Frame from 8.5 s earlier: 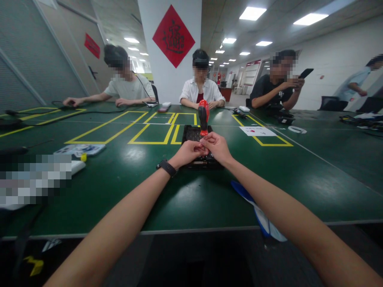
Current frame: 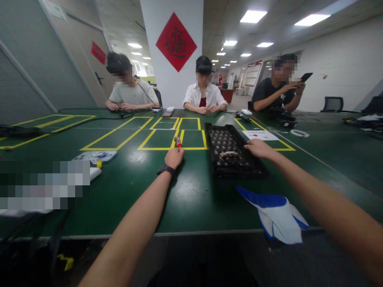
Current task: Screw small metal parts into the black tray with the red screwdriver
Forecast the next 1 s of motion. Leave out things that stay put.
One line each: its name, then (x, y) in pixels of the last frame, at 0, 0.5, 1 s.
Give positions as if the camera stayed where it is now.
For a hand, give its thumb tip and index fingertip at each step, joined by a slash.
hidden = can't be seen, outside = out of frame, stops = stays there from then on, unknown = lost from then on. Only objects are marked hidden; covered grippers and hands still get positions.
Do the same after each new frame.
red and black screwdriver: (178, 143) (180, 130) (219, 132)
black tray: (232, 151) (203, 156) (204, 156)
small brass-colored metal part: (228, 154) (228, 154) (205, 160)
left hand: (183, 150)/(183, 157) (181, 144)/(182, 148) (205, 150)/(201, 154)
right hand: (245, 146)/(247, 151) (217, 150)/(220, 153) (216, 130)/(211, 138)

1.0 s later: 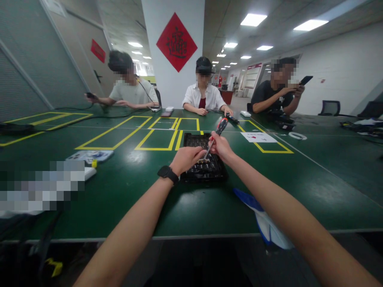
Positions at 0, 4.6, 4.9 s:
red and black screwdriver: (218, 133) (222, 154) (222, 154)
small brass-colored metal part: (203, 161) (190, 159) (191, 167)
right hand: (215, 131)/(210, 139) (199, 166)/(197, 163) (199, 171)/(197, 169)

